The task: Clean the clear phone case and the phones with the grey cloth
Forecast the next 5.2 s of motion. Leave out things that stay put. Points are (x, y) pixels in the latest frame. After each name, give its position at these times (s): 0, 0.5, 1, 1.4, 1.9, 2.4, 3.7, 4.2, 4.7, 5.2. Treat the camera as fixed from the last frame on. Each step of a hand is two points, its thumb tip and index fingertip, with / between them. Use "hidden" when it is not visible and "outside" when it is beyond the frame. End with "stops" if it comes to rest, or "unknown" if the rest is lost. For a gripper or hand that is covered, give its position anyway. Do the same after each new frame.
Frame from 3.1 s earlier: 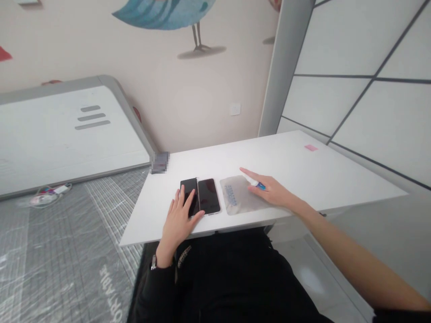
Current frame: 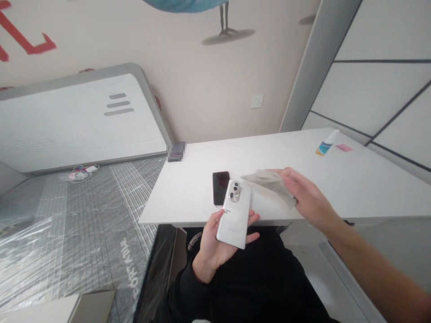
grey cleaning cloth: (271, 185) (235, 221) (237, 223) (232, 216) (228, 232) (235, 217) (240, 223) (228, 248) (244, 220) (261, 231)
white-backed smartphone: (235, 214) (240, 227) (240, 229) (237, 225) (232, 213) (238, 220) (239, 228) (232, 213) (242, 234) (244, 257)
left hand: (223, 208)/(243, 206) (227, 212)/(244, 208) (221, 211)/(245, 208) (216, 211)/(243, 208) (211, 210)/(240, 210) (212, 211)/(244, 213) (216, 211)/(248, 215) (211, 207)/(240, 202) (224, 217)/(259, 222) (246, 231)/(259, 239)
right hand: (280, 179)/(274, 190) (233, 222)/(226, 196) (232, 230)/(234, 196) (233, 227)/(234, 196) (232, 236)/(233, 205) (233, 221)/(236, 188) (236, 225)/(234, 191) (223, 265)/(216, 228) (240, 212)/(245, 186) (277, 215)/(269, 226)

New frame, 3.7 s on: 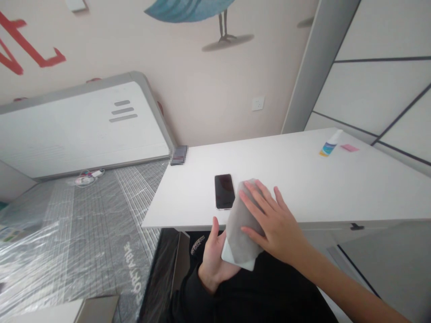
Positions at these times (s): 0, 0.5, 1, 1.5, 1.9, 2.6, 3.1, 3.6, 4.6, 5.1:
grey cleaning cloth: (242, 226) (231, 252) (246, 223) (264, 235) (257, 236) (246, 243) (243, 243) (252, 240) (235, 240) (248, 221)
white-backed smartphone: (242, 231) (235, 216) (245, 238) (247, 262) (244, 262) (243, 239) (242, 241) (241, 238) (239, 233) (253, 255)
left hand: (218, 214)/(251, 218) (214, 210)/(243, 205) (226, 221)/(262, 226) (250, 234)/(263, 243) (249, 239)/(253, 219) (236, 221)/(246, 216) (234, 220)/(242, 212) (233, 230)/(249, 219) (216, 215)/(243, 213) (239, 237)/(265, 216)
right hand: (239, 228)/(236, 194) (227, 270)/(218, 232) (242, 215)/(247, 188) (280, 218)/(272, 230) (259, 218)/(248, 224) (236, 261)/(227, 227) (232, 243)/(228, 204) (252, 222)/(244, 195) (232, 249)/(225, 214) (248, 207)/(253, 172)

